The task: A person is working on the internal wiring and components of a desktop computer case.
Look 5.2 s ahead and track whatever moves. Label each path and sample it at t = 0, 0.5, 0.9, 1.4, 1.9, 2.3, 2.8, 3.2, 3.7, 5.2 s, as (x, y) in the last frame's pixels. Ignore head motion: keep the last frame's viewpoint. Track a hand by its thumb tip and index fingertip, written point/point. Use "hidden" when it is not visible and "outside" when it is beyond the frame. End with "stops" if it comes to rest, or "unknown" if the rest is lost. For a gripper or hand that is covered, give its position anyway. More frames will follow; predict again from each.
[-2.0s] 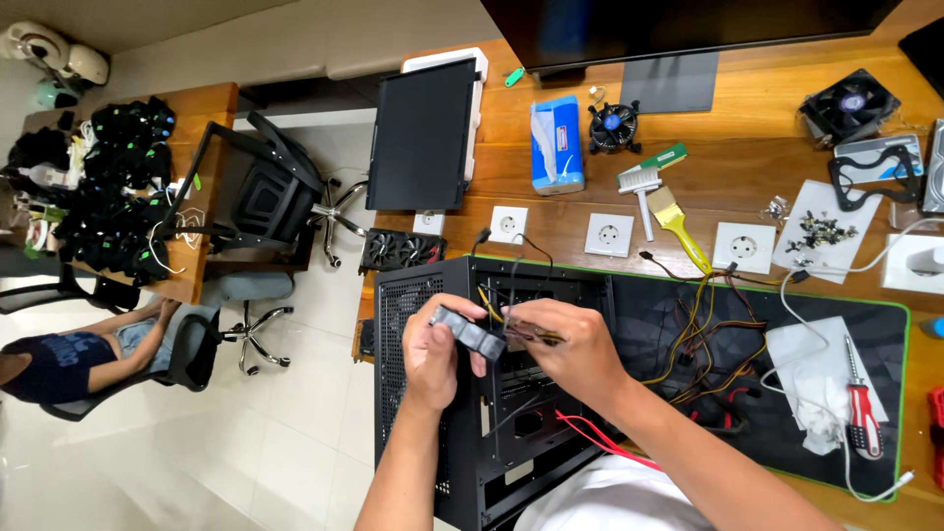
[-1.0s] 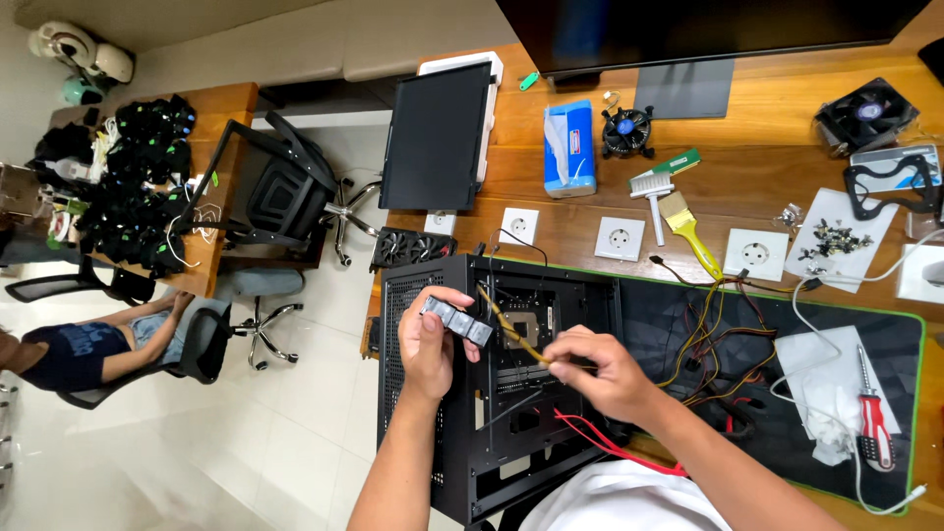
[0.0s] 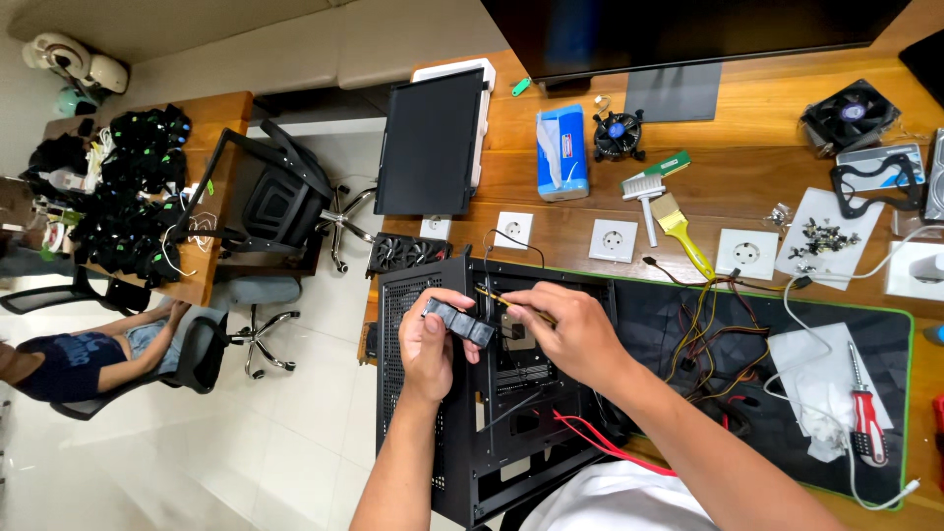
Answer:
yellow and black power cable: (528, 311) (524, 293) (501, 304) (540, 329) (539, 337) (506, 323) (522, 283) (504, 297) (536, 331) (570, 338)
right hand: (515, 306)/(502, 299) (539, 291)/(526, 292) (497, 286)/(484, 239) (475, 293)/(464, 262) (470, 291)/(465, 257) (500, 304)/(484, 266) (550, 294)/(528, 286) (530, 293)/(503, 289) (523, 333)/(516, 304) (808, 436)/(818, 467)

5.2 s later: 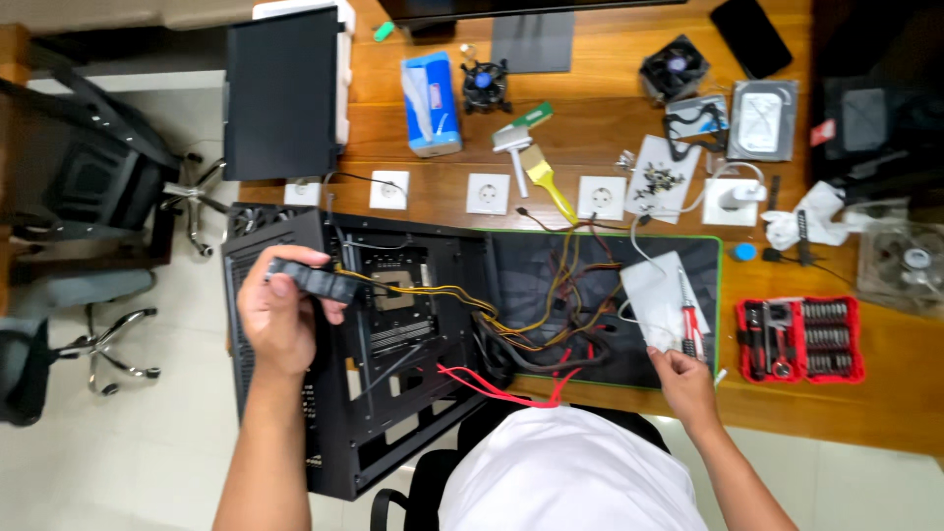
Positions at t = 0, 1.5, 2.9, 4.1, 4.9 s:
small black box-shaped connector module: (313, 280) (317, 285) (419, 285) (454, 319) (450, 314)
yellow and black power cable: (435, 292) (435, 292) (483, 305) (482, 300) (476, 302)
bundle of multicolored power supply cables: (568, 302) (569, 305) (614, 363) (553, 424) (542, 415)
left hand: (271, 278)/(321, 260) (277, 281)/(323, 269) (414, 281)/(427, 265) (457, 314)/(466, 306) (441, 315)/(458, 298)
right hand: (654, 354)/(662, 378) (583, 259)/(585, 255) (602, 322)/(601, 297) (496, 359)/(500, 325) (492, 359)/(498, 326)

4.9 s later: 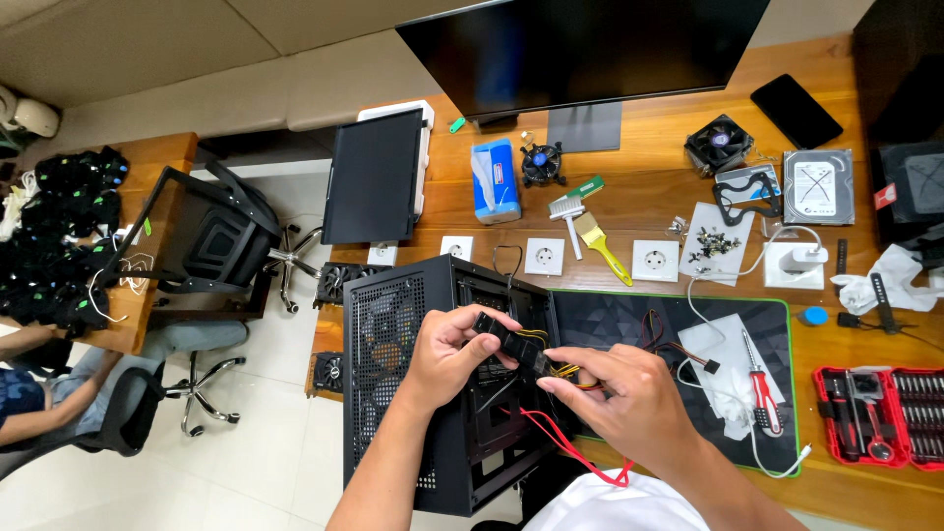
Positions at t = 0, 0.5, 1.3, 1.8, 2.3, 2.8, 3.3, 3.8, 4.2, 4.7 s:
small black box-shaped connector module: (507, 341) (507, 345) (507, 348) (505, 353) (509, 351) (515, 353) (518, 355) (534, 359) (540, 361) (554, 357)
yellow and black power cable: (531, 335) (534, 336) (537, 335) (534, 332) (541, 335) (510, 318) stops
bundle of multicolored power supply cables: (572, 378) (569, 380) (567, 396) (562, 400) (559, 399) (554, 401) (557, 402) (576, 402) (571, 417) (585, 410)
left hand: (500, 338)/(515, 330) (506, 339)/(517, 338) (495, 342)/(518, 343) (498, 322)/(523, 352) (508, 313)/(529, 351) (516, 315)/(529, 354) (515, 316)/(530, 350) (530, 316)/(544, 338) (535, 311)/(536, 339) (561, 335)/(554, 366)
right hand: (544, 386)/(550, 356) (539, 390)/(545, 360) (550, 384)/(537, 370) (529, 392)/(535, 387) (516, 391)/(531, 386) (513, 392)/(527, 317) (517, 393)/(530, 341) (539, 405)/(534, 328) (545, 397)/(526, 327) (555, 394)/(547, 333)

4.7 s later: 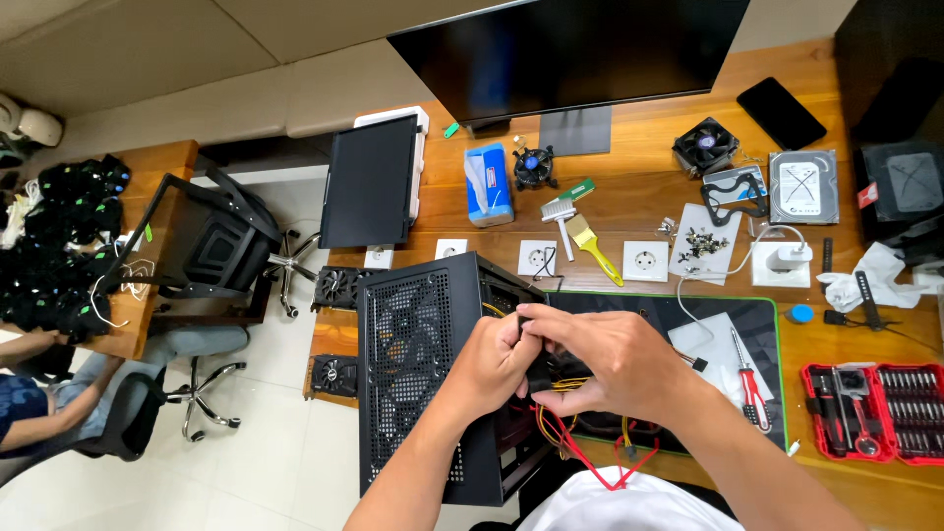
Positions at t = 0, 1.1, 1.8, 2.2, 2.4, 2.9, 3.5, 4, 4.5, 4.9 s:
black computer case: (456, 378) (456, 378) (456, 378) (456, 378) (456, 378) (456, 378) (456, 378) (456, 378) (456, 378) (443, 398)
small black box-shaped connector module: (535, 354) (527, 360) (521, 365) (521, 364) (519, 366) (523, 347) (465, 344) (382, 362) (417, 342) (481, 344)
bundle of multicolored power supply cables: (565, 404) (551, 402) (543, 406) (544, 401) (535, 403) (542, 398) (435, 405) (287, 427) (274, 413) (410, 393)
left hand: (542, 332)/(535, 363) (536, 340)/(514, 372) (532, 333)/(506, 376) (540, 334)/(538, 377) (533, 341)/(539, 384) (538, 342)/(539, 348) (505, 342)/(527, 341) (464, 354)/(489, 332) (420, 329)/(418, 291) (377, 350)/(376, 275)
right hand: (537, 390)/(527, 330) (543, 390)/(530, 345) (542, 389)/(523, 352) (542, 386)/(522, 331) (546, 385)/(519, 323) (553, 373)/(532, 312) (520, 387)/(512, 311) (484, 384)/(495, 346) (513, 364)/(522, 329) (551, 371)/(561, 330)

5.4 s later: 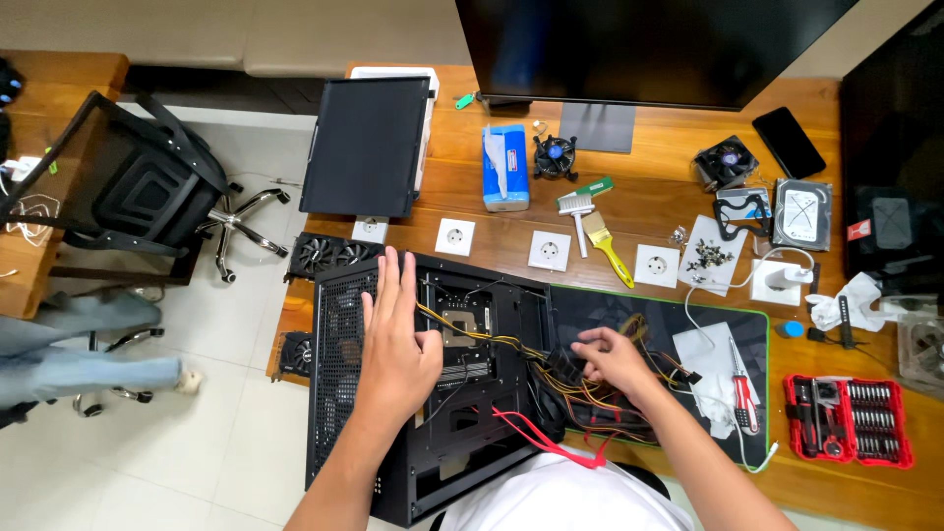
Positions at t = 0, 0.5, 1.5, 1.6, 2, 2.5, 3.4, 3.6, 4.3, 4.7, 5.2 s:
black computer case: (428, 383) (439, 386) (474, 377) (495, 372) (557, 377) (528, 358) (504, 348) stops
small black box-shaped connector module: (565, 363) (535, 367) (535, 367) (535, 367) (535, 367) (535, 367) (535, 367) (535, 367) (541, 372) (512, 379) (480, 368)
bundle of multicolored power supply cables: (605, 395) (559, 394) (559, 394) (559, 394) (559, 394) (559, 394) (559, 394) (621, 400) (629, 403) (631, 404) (637, 412)
left hand: (417, 340)/(413, 255) (391, 403)/(365, 319) (342, 395)/(337, 319) (357, 384)/(352, 309) (415, 362)/(423, 296) (412, 350)/(410, 297) (399, 351)/(393, 304) (448, 373)/(464, 351) (539, 381)/(562, 361) (524, 397)/(534, 372) (495, 375)/(502, 366)
right hand: (575, 349)/(582, 339) (542, 363)/(554, 339) (572, 381)/(561, 367) (583, 379)/(578, 368) (648, 404)/(645, 393) (615, 380)/(611, 365) (624, 359)/(628, 342) (670, 360)/(668, 351) (670, 385)/(670, 374) (666, 393)/(665, 383) (675, 389)/(674, 379)

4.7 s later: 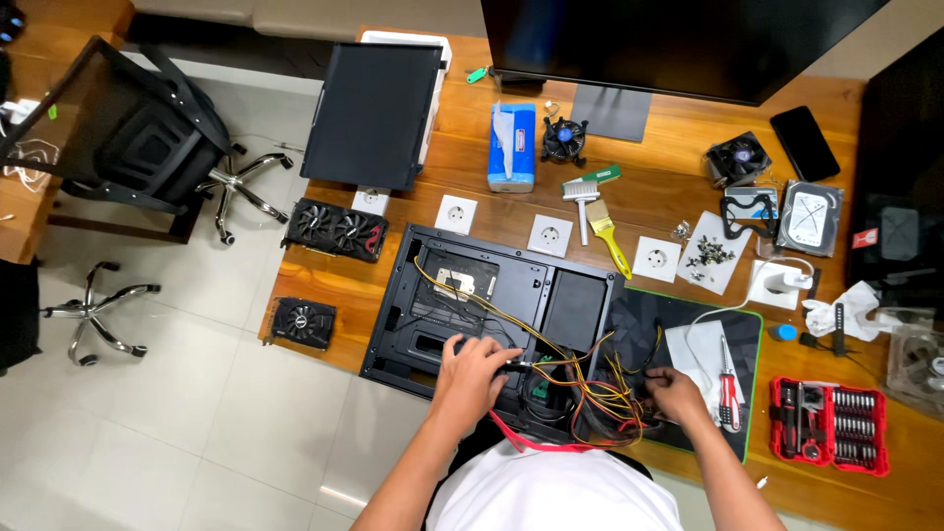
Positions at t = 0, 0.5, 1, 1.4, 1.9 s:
small black box-shaped connector module: (494, 361) (462, 348) (390, 346) (388, 355) hidden
bundle of multicolored power supply cables: (608, 395) (614, 401) (618, 400) (615, 394) (633, 396)
left hand: (504, 379)/(516, 357) (477, 356)/(484, 348) (404, 345)/(405, 340) (391, 355)/(402, 347) (514, 350)/(543, 329)
right hand: (646, 387)/(646, 377) (655, 383)/(655, 374) (671, 380)/(671, 370) (669, 381)/(668, 369) (633, 372)/(628, 354)

